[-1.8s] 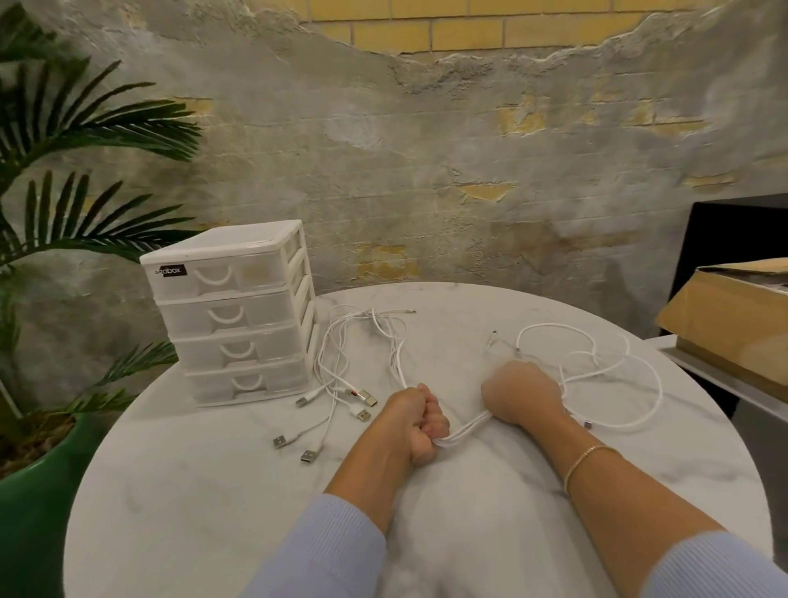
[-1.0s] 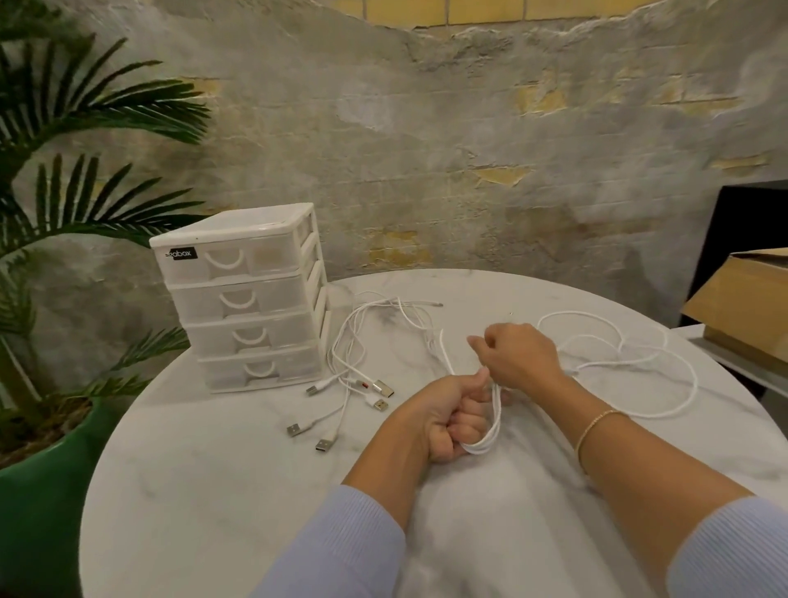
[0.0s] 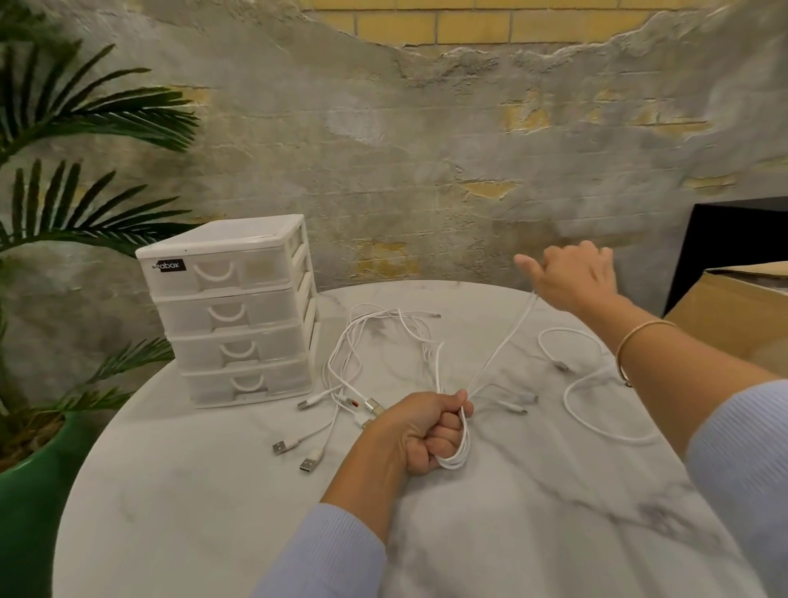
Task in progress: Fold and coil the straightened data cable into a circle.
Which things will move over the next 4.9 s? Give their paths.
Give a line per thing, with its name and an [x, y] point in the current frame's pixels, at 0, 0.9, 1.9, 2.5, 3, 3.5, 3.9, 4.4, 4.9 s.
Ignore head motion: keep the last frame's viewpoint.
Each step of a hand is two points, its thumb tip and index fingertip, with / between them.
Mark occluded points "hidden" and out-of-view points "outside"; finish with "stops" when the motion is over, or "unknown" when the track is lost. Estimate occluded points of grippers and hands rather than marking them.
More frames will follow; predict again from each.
bundle of white data cables: [437, 364] [411, 356] [420, 356] [420, 357] [442, 349] [441, 374] [442, 376] [453, 374] [450, 375]
left hand: [466, 398]/[464, 411] [425, 388]/[422, 392] [430, 356]/[399, 385] [341, 392]/[336, 387] [323, 451]/[323, 443] [329, 486]/[339, 483] [276, 474]/[279, 453] [278, 407]/[303, 431] [277, 383]/[309, 436]
right hand: [518, 252]/[551, 266] [449, 405]/[487, 446] [567, 463]/[591, 458] [451, 464]/[450, 403] [493, 416]/[486, 393] [287, 404]/[293, 465] [289, 411]/[335, 461] [326, 388]/[354, 428] [296, 404]/[310, 435]

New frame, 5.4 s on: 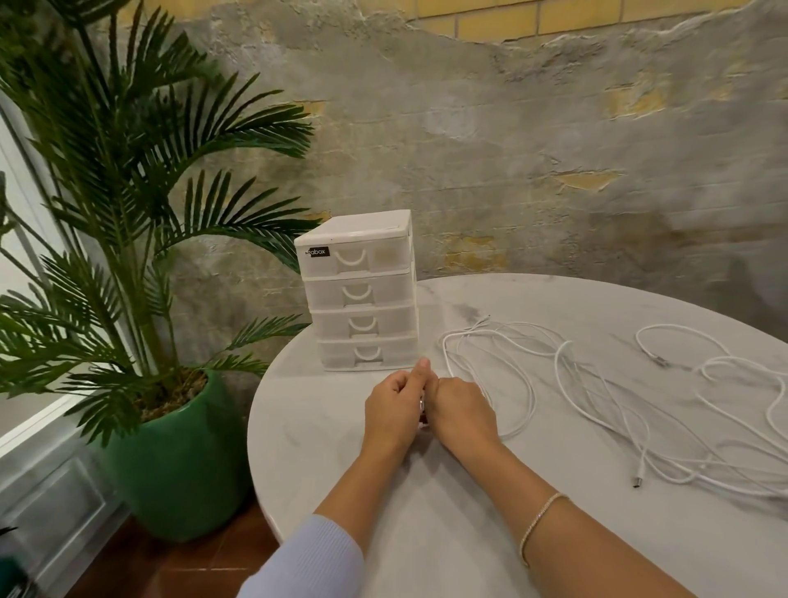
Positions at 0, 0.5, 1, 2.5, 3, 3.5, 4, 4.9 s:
bundle of white data cables: [561, 354] [559, 352] [563, 355] [555, 372] [556, 367] [552, 369] [554, 368] [558, 376]
left hand: [425, 358]/[432, 393] [371, 358]/[379, 395] [380, 356]/[386, 392] [319, 348]/[335, 362] [309, 347]/[329, 362] [306, 353]/[321, 372] [338, 363]/[332, 361] [387, 402]/[391, 420]
right hand: [433, 367]/[429, 401] [399, 379]/[406, 415] [407, 399]/[409, 418] [363, 413]/[403, 451] [411, 393]/[432, 420] [436, 377]/[457, 409] [437, 378]/[457, 411] [448, 370]/[473, 406]

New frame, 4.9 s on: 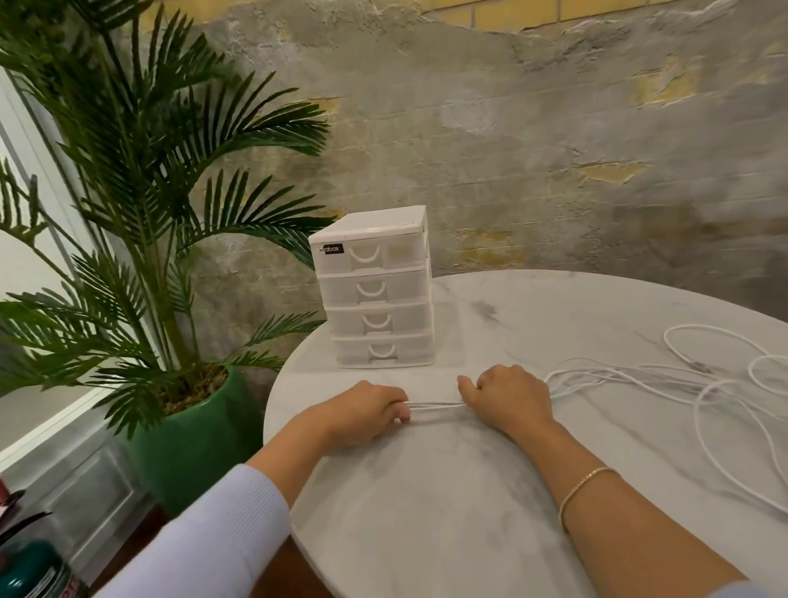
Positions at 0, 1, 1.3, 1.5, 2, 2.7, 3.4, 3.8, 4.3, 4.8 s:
bundle of white data cables: [579, 376] [566, 394] [569, 394] [565, 394] [564, 394] [559, 398] [528, 365] [510, 334] [533, 367] [546, 397]
left hand: [402, 401]/[406, 419] [357, 399]/[355, 409] [347, 397]/[368, 391] [344, 405]/[368, 388] [435, 390]/[447, 373] [467, 362]/[459, 385] [438, 355]/[432, 379] [424, 352]/[422, 381] stops
right hand: [464, 369]/[489, 406] [476, 365]/[497, 398] [472, 372]/[486, 390] [471, 373]/[485, 387] [471, 370]/[484, 385] [485, 372]/[502, 397] [569, 359]/[593, 352] [595, 277]/[607, 248] [453, 352]/[462, 376] [447, 380]/[469, 411]

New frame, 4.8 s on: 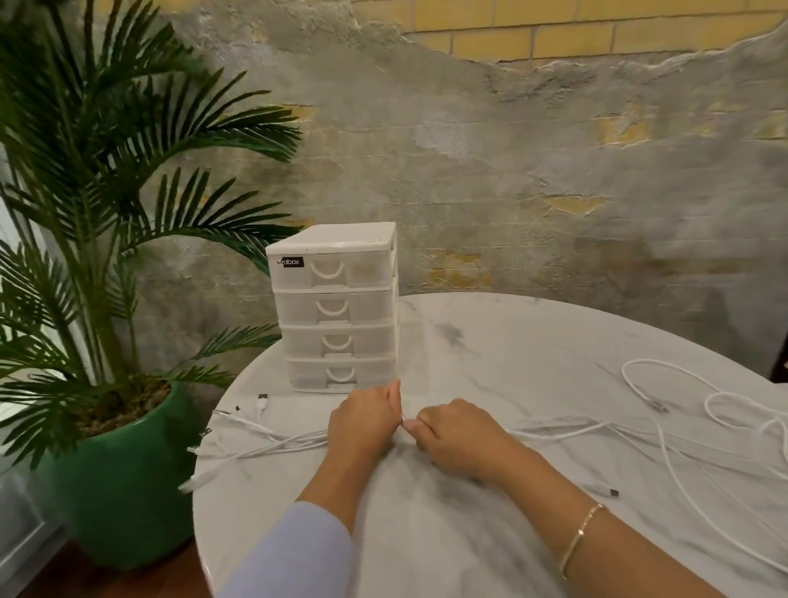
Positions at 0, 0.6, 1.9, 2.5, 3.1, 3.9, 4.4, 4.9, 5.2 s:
bundle of white data cables: [511, 432] [502, 437] [483, 432] [499, 422] [476, 435] [476, 399] [474, 399] [457, 398] [464, 395]
left hand: [389, 378]/[385, 409] [399, 385]/[387, 415] [290, 403]/[294, 406] [464, 383]/[447, 418] [427, 383]/[419, 416] [433, 374]/[418, 408] [419, 367]/[413, 404] [435, 368]/[424, 408] [456, 378]/[437, 420]
right hand: [408, 411]/[430, 445] [459, 412]/[471, 435] [468, 400]/[467, 407] [476, 387]/[483, 408] [499, 428]/[525, 425] [528, 382]/[502, 385] [528, 391]/[521, 390] [473, 394]/[453, 394] [485, 381]/[469, 383]

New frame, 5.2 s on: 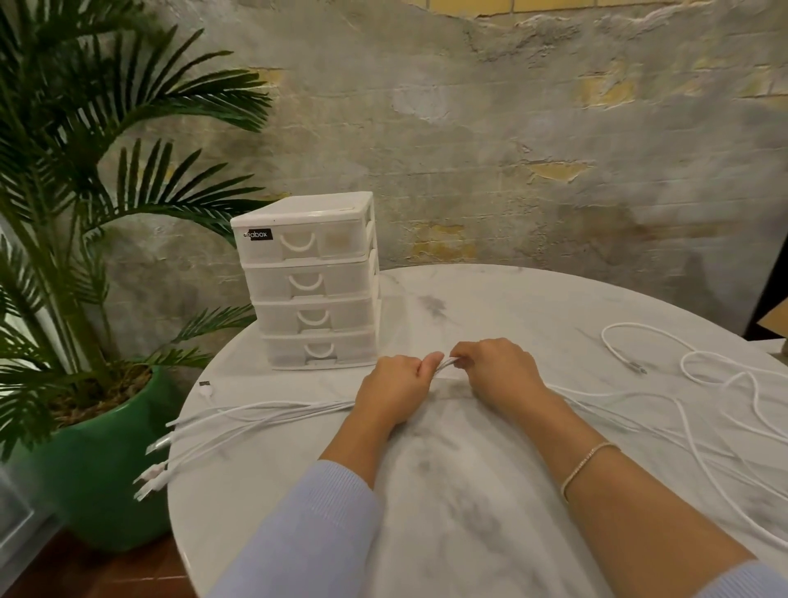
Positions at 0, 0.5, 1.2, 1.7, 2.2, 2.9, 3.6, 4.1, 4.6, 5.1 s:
bundle of white data cables: [445, 365] [449, 371] [431, 377] [428, 380] [444, 376] [437, 380] [439, 379] [428, 384] [423, 393] [416, 395]
left hand: [436, 349]/[417, 391] [412, 342]/[399, 379] [409, 341]/[398, 368] [406, 341]/[398, 370] [397, 337]/[393, 374] [404, 339]/[396, 377] [402, 337]/[396, 371] [408, 345]/[401, 377] [364, 366]/[351, 396] [212, 384]/[203, 401]
right hand: [465, 350]/[449, 353] [536, 364]/[506, 356] [449, 371]/[433, 370] [447, 378]/[442, 383] [502, 372]/[487, 370] [474, 375]/[458, 382] [476, 334]/[467, 332] [450, 365]/[458, 380] stops

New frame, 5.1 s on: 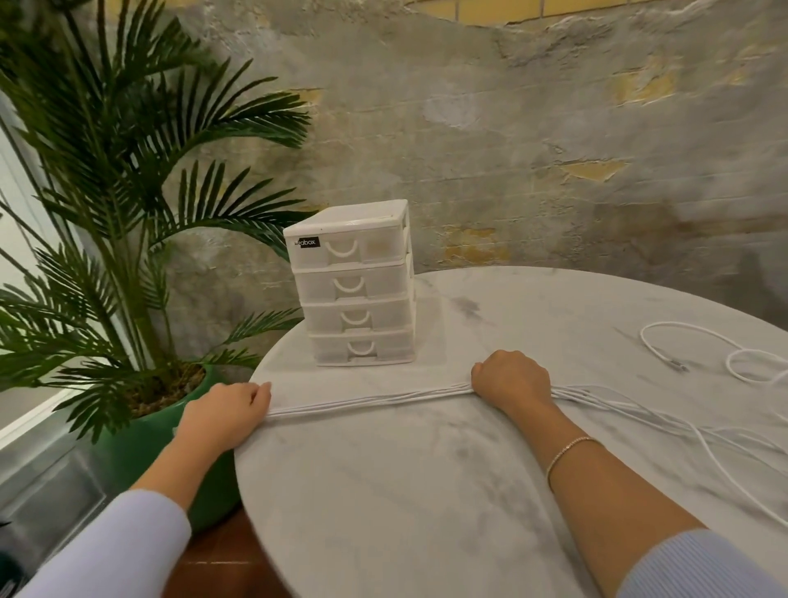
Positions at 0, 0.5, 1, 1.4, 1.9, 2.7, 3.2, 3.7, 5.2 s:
bundle of white data cables: [453, 391] [452, 391] [463, 390] [487, 375] [487, 376] [482, 373] [484, 376] [485, 373] [477, 364]
left hand: [268, 377]/[259, 393] [262, 377]/[243, 379] [471, 343]/[467, 362] [480, 339]/[467, 380] [472, 343]/[458, 378] [476, 339]/[464, 372] [476, 339]/[464, 373] [473, 337]/[462, 373] [457, 334]/[452, 369]
right hand: [491, 363]/[493, 372] [491, 363]/[491, 371] [486, 349]/[490, 369] [503, 345]/[514, 368] [517, 367]/[549, 383] [484, 360]/[478, 366] [498, 368]/[483, 370] [515, 376]/[515, 383] [603, 343]/[599, 353]

